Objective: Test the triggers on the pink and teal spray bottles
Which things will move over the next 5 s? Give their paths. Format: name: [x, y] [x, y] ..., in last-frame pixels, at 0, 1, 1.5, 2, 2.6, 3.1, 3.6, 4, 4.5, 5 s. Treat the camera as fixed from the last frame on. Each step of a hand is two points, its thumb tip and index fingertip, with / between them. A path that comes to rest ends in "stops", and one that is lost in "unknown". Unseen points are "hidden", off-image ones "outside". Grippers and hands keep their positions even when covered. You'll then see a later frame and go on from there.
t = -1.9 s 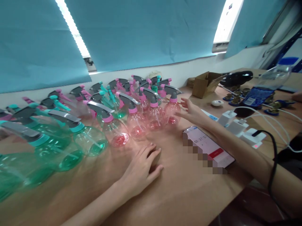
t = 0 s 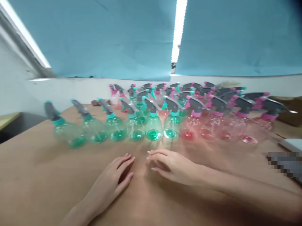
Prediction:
teal spray bottle: [67, 129] [72, 131] [63, 141] [100, 179] [229, 176] [238, 165] [247, 153] [246, 150] [241, 151] [240, 151]
left hand: [130, 172]/[134, 161] [75, 132]/[70, 129] [81, 141]/[57, 141] [126, 182]/[107, 163] [206, 193]/[202, 165] [204, 177]/[201, 157] [200, 173]/[195, 154] [197, 170]/[193, 153] stops
right hand: [156, 170]/[148, 163] [85, 157]/[86, 140] [85, 154]/[86, 139] [86, 163]/[89, 145] [215, 154]/[207, 149] unknown

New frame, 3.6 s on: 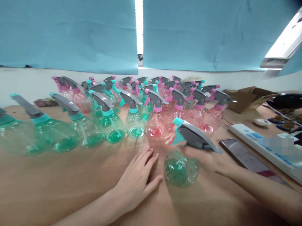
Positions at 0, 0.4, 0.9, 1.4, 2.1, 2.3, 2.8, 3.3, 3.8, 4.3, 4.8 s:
right hand: [182, 147]/[183, 147] [171, 144]/[157, 132] [166, 150]/[156, 136] [166, 146]/[163, 145] [168, 149]/[157, 142] [172, 148]/[165, 148] [170, 149]/[162, 151] [169, 150]/[166, 153] [170, 148]/[169, 152] [169, 149]/[163, 154] [171, 149]/[157, 145]

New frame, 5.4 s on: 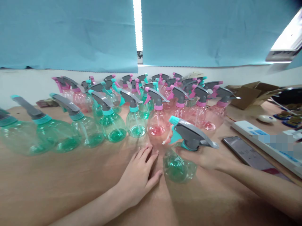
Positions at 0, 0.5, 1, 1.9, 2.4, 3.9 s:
right hand: [177, 149]/[181, 152] [169, 148]/[158, 144] [170, 148]/[166, 150] [170, 147]/[167, 152] [174, 147]/[172, 154] [169, 148]/[159, 148]

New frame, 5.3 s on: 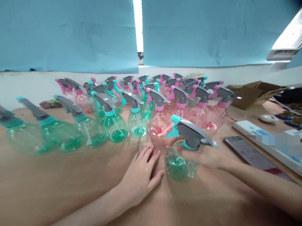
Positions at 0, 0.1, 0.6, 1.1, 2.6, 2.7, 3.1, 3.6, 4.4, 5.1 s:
teal spray bottle: [183, 155] [184, 155] [182, 154] [182, 154] [3, 225] [4, 215] outside outside outside outside
teal spray bottle: [27, 134] [27, 134] [27, 134] [27, 134] [27, 134] [27, 134] [27, 134] [29, 142] [28, 146] [57, 189]
right hand: [178, 150]/[167, 143] [179, 150]/[172, 146] [177, 149]/[160, 137] [174, 148]/[162, 142] outside unknown

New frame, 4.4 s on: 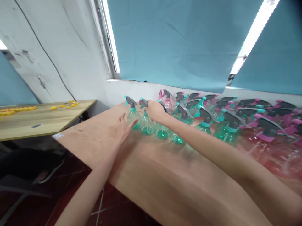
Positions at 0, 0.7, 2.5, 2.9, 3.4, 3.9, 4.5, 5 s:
teal spray bottle: [147, 120] [167, 153] hidden [284, 193] [286, 194] [288, 193] [289, 194] [291, 192]
left hand: [137, 119]/[125, 113] [175, 173]/[166, 145] [253, 207]/[252, 180] [253, 203]/[250, 179] [250, 200]/[247, 178] stops
right hand: [147, 109]/[148, 111] [176, 143]/[180, 142] unknown

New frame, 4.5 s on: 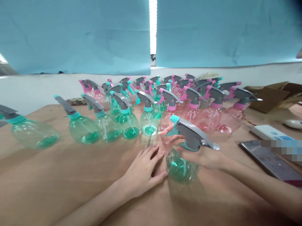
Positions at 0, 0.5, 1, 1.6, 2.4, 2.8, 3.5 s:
right hand: [175, 148]/[167, 146] [177, 148]/[171, 147] [172, 146]/[173, 148] [172, 146]/[165, 146] [175, 148]/[160, 130] [176, 149]/[161, 129] [175, 148]/[164, 136]

